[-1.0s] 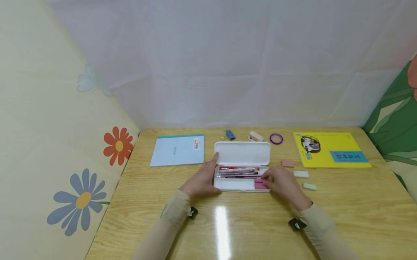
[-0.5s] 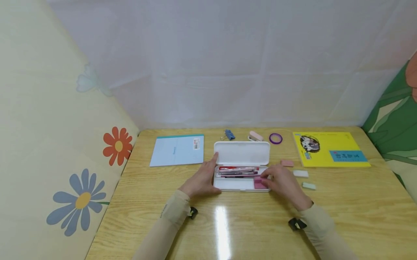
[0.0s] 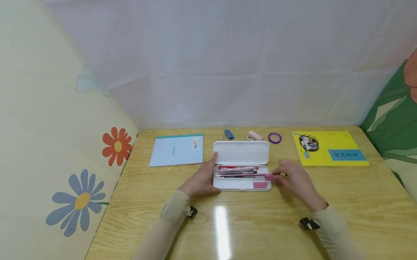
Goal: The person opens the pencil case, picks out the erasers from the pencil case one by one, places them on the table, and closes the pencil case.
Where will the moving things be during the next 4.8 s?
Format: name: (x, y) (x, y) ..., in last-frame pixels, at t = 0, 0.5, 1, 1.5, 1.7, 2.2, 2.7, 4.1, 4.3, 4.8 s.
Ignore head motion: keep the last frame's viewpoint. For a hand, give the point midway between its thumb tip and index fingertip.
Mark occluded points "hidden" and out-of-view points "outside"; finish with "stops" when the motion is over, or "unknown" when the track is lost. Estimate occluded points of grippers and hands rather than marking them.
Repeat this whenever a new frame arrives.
pink eraser: (271, 177) (285, 179) (288, 192) stops
pink eraser: (260, 185) (260, 185) (260, 185) (260, 185) (260, 185) (260, 185) (260, 185) (260, 186) (264, 184) (299, 184)
right hand: (258, 175) (272, 178) (275, 189) (274, 191) (273, 191) (267, 185) (251, 183) (247, 184) (251, 181) (286, 181)

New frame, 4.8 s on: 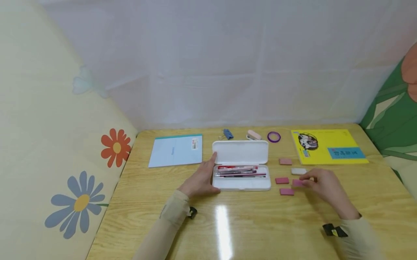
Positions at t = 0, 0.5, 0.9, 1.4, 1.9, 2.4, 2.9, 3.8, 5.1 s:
white plastic pencil case: (241, 173) (241, 173) (241, 173) (241, 173) (241, 173) (241, 173) (241, 173) (242, 181) (242, 185)
pink eraser: (298, 183) (311, 192) stops
left hand: (206, 170) (206, 170) (206, 170) (206, 170) (206, 169) (205, 170) (202, 167) (201, 175) (209, 184)
right hand: (285, 180) (298, 188) (298, 190) (297, 191) (279, 169) (251, 144) (252, 146) (249, 158) (247, 188)

